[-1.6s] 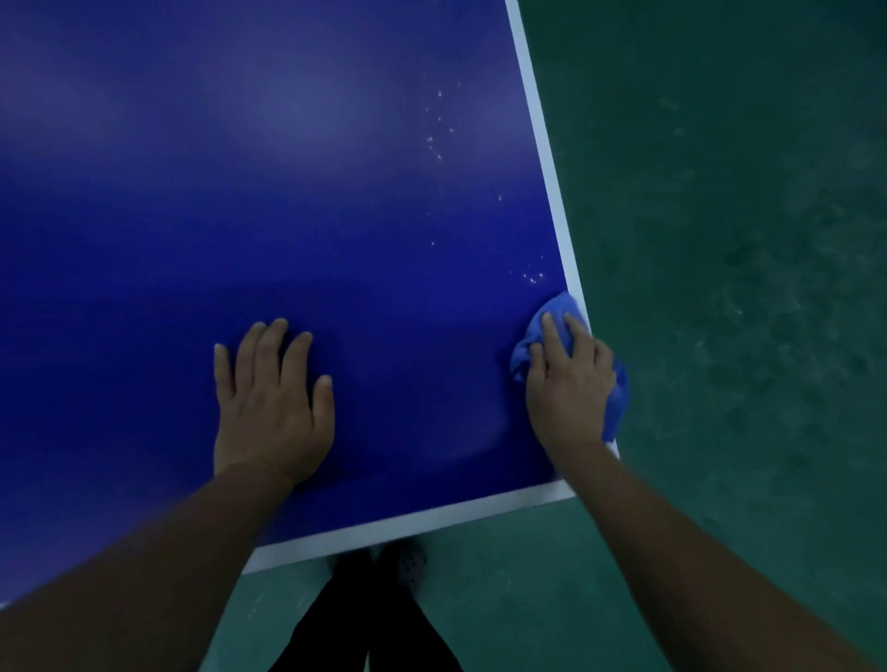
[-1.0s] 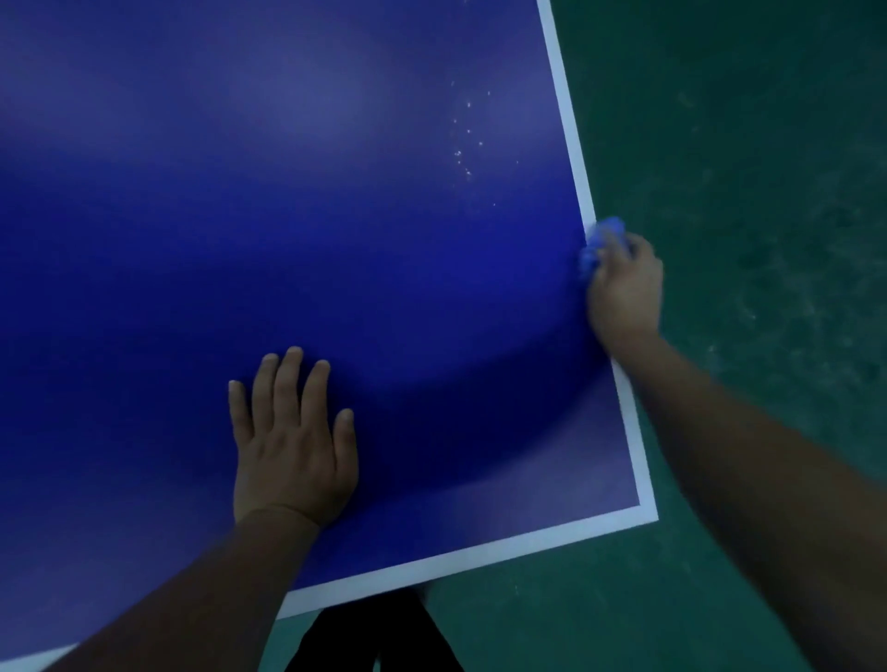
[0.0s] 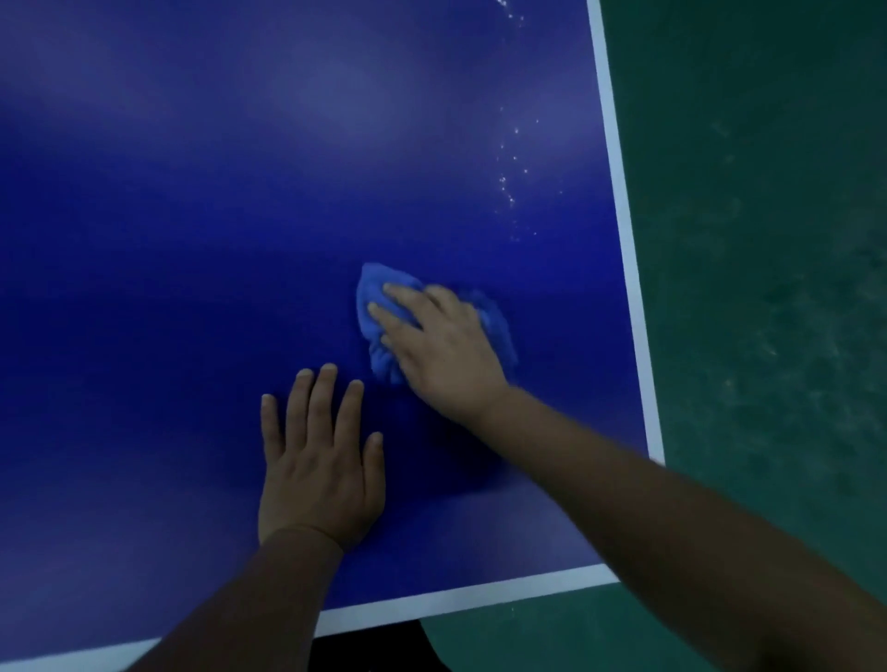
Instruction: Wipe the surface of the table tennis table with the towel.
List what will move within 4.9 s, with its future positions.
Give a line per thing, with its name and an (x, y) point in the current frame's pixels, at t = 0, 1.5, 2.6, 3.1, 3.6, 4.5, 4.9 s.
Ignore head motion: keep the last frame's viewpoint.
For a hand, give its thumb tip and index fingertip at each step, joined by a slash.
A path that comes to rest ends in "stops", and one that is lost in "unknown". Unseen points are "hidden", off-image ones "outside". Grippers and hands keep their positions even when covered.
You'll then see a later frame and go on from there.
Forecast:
blue towel: (432, 324) (576, 292) (566, 156) (593, 147) (445, 81) (446, 71) outside
left hand: (370, 432)/(345, 387) (445, 371)/(390, 355) (439, 373)/(388, 359) (444, 371)/(391, 355) (495, 225)/(440, 228) (482, 206)/(435, 212) (484, 205)/(434, 214)
right hand: (396, 335)/(381, 304) (553, 317)/(521, 288) (540, 178)/(509, 153) (569, 163)/(535, 136) (424, 104)/(387, 76) (419, 92)/(385, 66) outside

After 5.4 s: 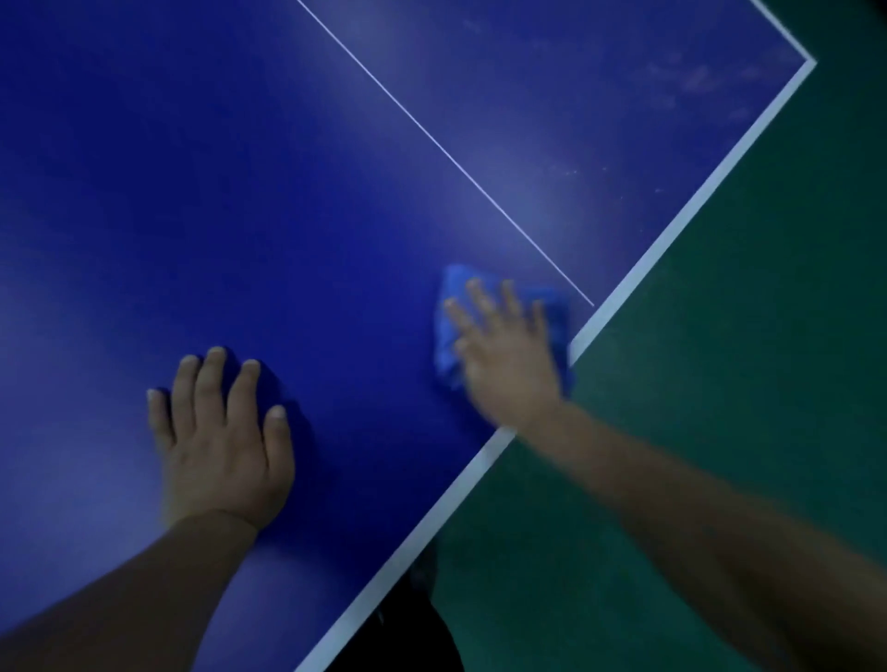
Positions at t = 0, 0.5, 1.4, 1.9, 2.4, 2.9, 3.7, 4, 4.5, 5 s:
blue towel: (502, 337) (515, 370) (434, 302) (615, 123) (686, 151) (661, 142) (504, 183) (440, 111) outside outside
left hand: (269, 406)/(239, 369) (268, 405)/(241, 365) (271, 406)/(236, 372) (502, 342)/(450, 325) (500, 342)/(450, 328) (499, 344)/(448, 327) (421, 240)/(378, 232) (353, 134)/(308, 129) (326, 103)/(286, 94) (324, 105)/(286, 95)
right hand: (464, 341)/(454, 303) (475, 377)/(465, 333) (392, 318)/(389, 270) (592, 107)/(602, 84) (662, 140)/(663, 116) (638, 138)/(632, 110) (488, 216)/(452, 193) (420, 139)/(385, 118) outside outside

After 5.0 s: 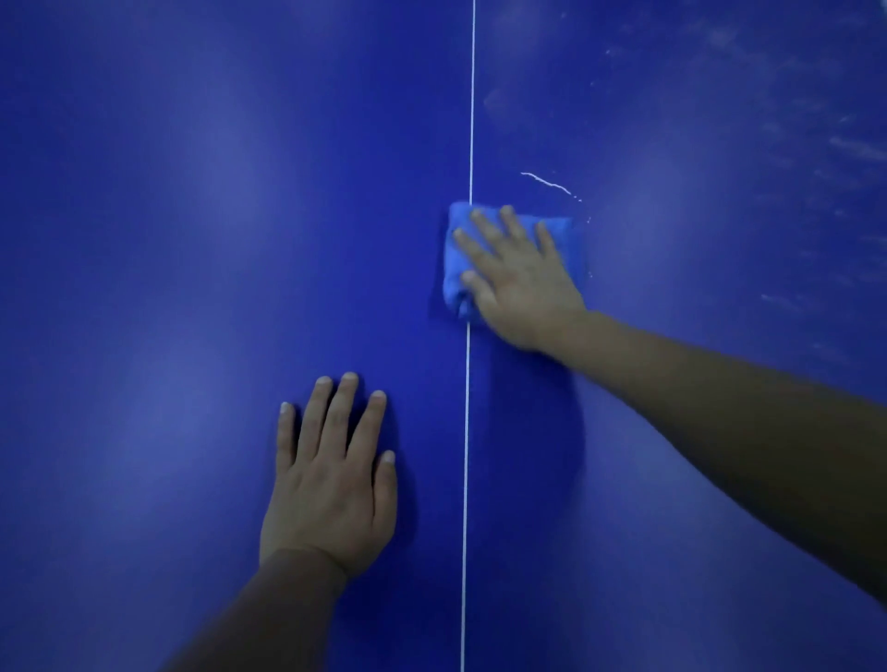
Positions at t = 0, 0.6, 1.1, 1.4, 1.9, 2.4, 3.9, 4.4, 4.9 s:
blue towel: (509, 263) (555, 208) (654, 226) (656, 213) (662, 256) (637, 339) (651, 611) outside outside
left hand: (382, 453)/(372, 399) (381, 455)/(371, 401) (380, 455)/(367, 401) (381, 455)/(367, 400) (382, 451)/(369, 398) (381, 448)/(368, 394) outside/(415, 636) outside/(402, 671) outside/(404, 671)
right hand: (474, 275)/(469, 238) (517, 190)/(543, 160) (624, 192)/(657, 175) (625, 199)/(645, 169) (618, 269)/(614, 232) (598, 354)/(580, 308) (617, 643)/(582, 583) outside outside

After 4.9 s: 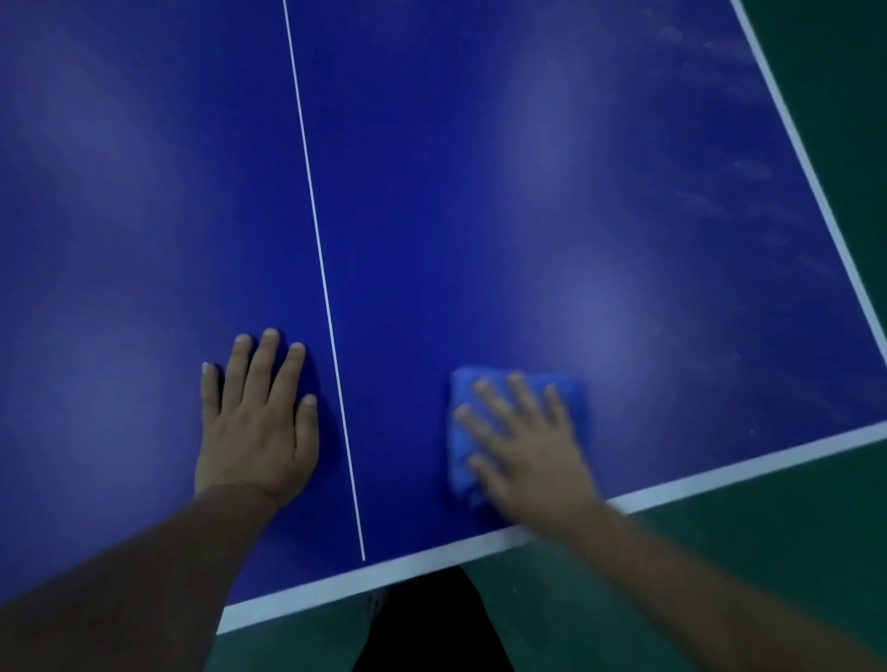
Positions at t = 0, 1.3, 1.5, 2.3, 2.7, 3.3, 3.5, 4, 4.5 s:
blue towel: (517, 435) (636, 422) (516, 456) (839, 330) (784, 355) (787, 348) (716, 374) (796, 404) (884, 396)
left hand: (303, 395)/(287, 349) (305, 398)/(286, 345) (315, 401)/(287, 347) (642, 448)/(601, 406) (651, 450)/(604, 409) stops
right hand: (475, 452)/(463, 403) (599, 400)/(616, 363) (470, 466)/(470, 411) (818, 307)/(829, 282) (750, 360)/(732, 325) (751, 359)/(730, 320) (687, 376)/(678, 332) (764, 393)/(762, 356) (854, 389)/(846, 353)

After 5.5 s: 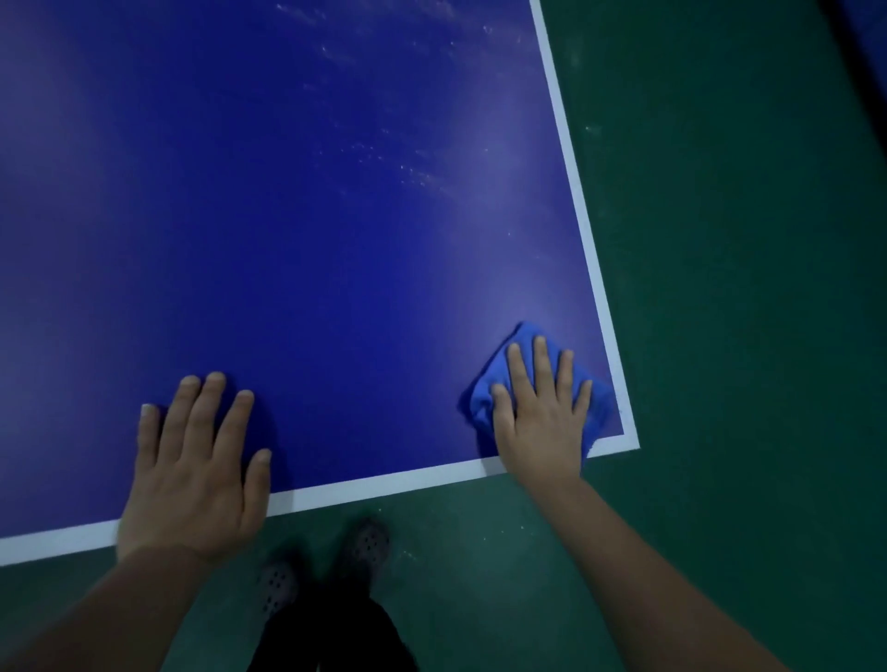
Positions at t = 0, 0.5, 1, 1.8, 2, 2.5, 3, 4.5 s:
blue towel: (538, 395) (393, 301) (549, 301) (555, 252) (581, 393) (544, 252) (507, 233) outside
left hand: (257, 447)/(229, 396) (254, 434)/(213, 397) (383, 413)/(329, 390) (385, 412)/(329, 382) (384, 413)/(329, 384) (383, 416)/(330, 386) (377, 413)/(316, 397) (380, 344)/(322, 347)
right hand: (502, 385)/(519, 347) (358, 316)/(346, 276) (519, 318)/(500, 283) (522, 262)/(515, 228) (547, 413)/(528, 373) (506, 247)/(512, 211) (478, 254)/(461, 220) outside

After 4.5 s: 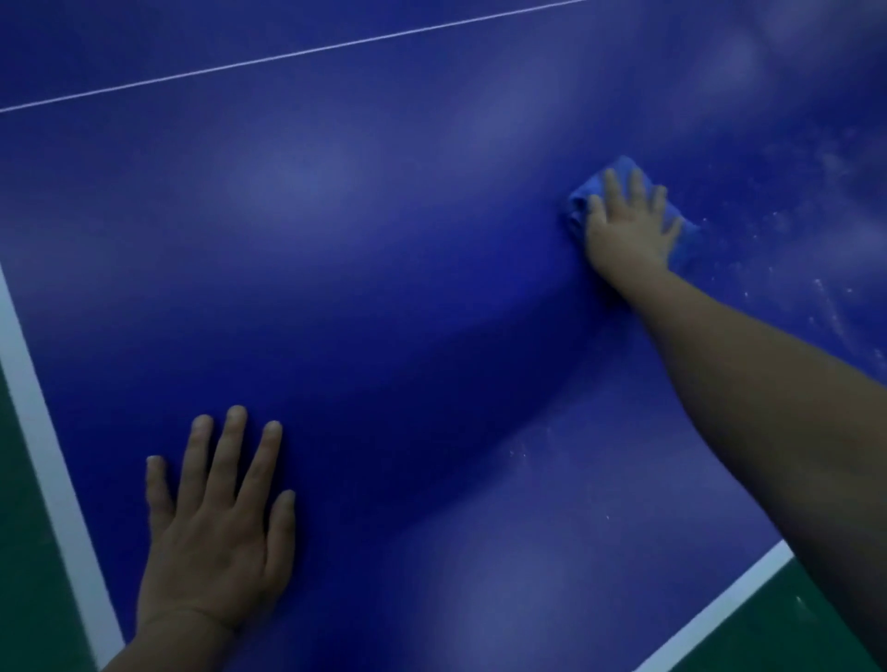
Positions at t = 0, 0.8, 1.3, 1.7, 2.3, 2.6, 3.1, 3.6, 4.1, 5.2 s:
blue towel: (628, 216) (532, 232) (530, 421) (544, 585) (610, 603) (503, 638) (562, 556) (547, 368) (719, 410) (748, 505)
left hand: (283, 490)/(264, 423) (282, 489)/(262, 424) (284, 486)/(261, 422) (286, 490)/(262, 421) (285, 488)/(263, 421) (284, 489)/(260, 422) (286, 499)/(261, 424) (512, 531)/(464, 467) (528, 523)/(482, 460) (526, 525)/(483, 460)
right hand: (593, 201)/(612, 173) (488, 239)/(485, 202) (496, 451)/(469, 406) (490, 605)/(477, 540) (555, 593)/(569, 528) (451, 629)/(473, 558) (513, 556)/(530, 491) (510, 358)/(523, 309) (687, 380)/(708, 349) (736, 510)/(726, 486)

